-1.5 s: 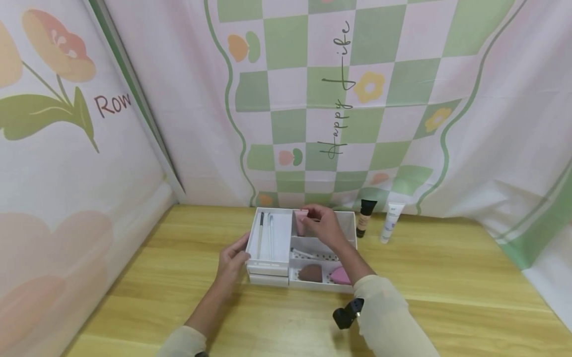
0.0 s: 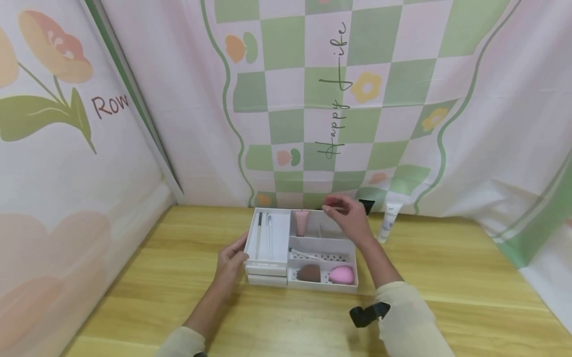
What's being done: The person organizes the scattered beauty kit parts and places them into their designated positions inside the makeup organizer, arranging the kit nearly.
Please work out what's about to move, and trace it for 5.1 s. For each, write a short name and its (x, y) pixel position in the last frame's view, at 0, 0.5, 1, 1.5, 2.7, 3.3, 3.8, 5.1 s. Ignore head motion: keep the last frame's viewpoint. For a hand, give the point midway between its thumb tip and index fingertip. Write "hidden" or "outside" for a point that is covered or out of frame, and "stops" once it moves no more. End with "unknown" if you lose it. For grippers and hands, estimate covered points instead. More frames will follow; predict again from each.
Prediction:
white cosmetic tube: (389, 222) (389, 222) (389, 222) (389, 222) (388, 223) (387, 219) (386, 216) (365, 203)
right hand: (337, 203) (373, 192) (409, 191) (413, 203) (402, 208) (402, 204) (401, 199) (379, 184)

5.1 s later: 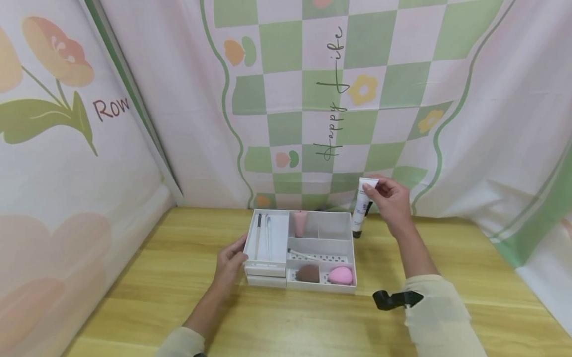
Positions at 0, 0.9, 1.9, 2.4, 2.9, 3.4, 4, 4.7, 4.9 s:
white cosmetic tube: (362, 203) (342, 209) (329, 216) (326, 223) stops
right hand: (376, 185) (356, 192) (343, 202) (338, 211) (336, 216) (337, 216) (341, 208) (380, 181) (387, 183)

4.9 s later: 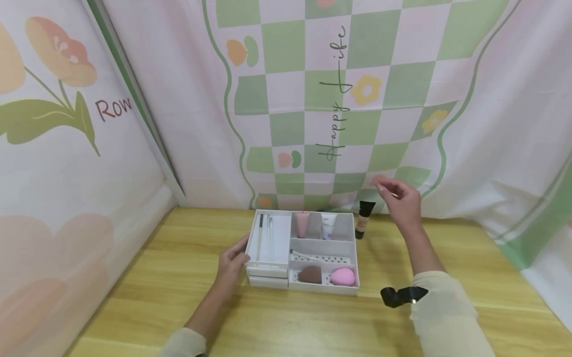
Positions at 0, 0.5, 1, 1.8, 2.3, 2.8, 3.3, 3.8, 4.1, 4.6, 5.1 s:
black and beige foundation tube: (363, 220) (363, 220) (364, 220) (363, 219) (361, 218) (361, 217) (364, 212) (364, 200) (359, 196) (357, 200) (348, 213)
right hand: (390, 184) (393, 194) (384, 202) (379, 206) (379, 207) (382, 207) (385, 200) (386, 187) (384, 182) (374, 183) (365, 197)

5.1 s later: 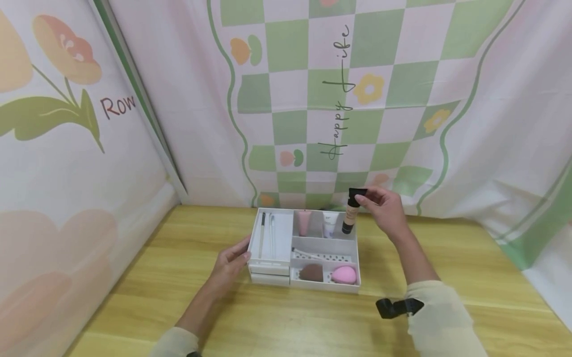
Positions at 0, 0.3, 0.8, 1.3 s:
black and beige foundation tube: (352, 211) (350, 219) (350, 226) (350, 229)
right hand: (367, 196) (366, 203) (366, 213) (364, 218)

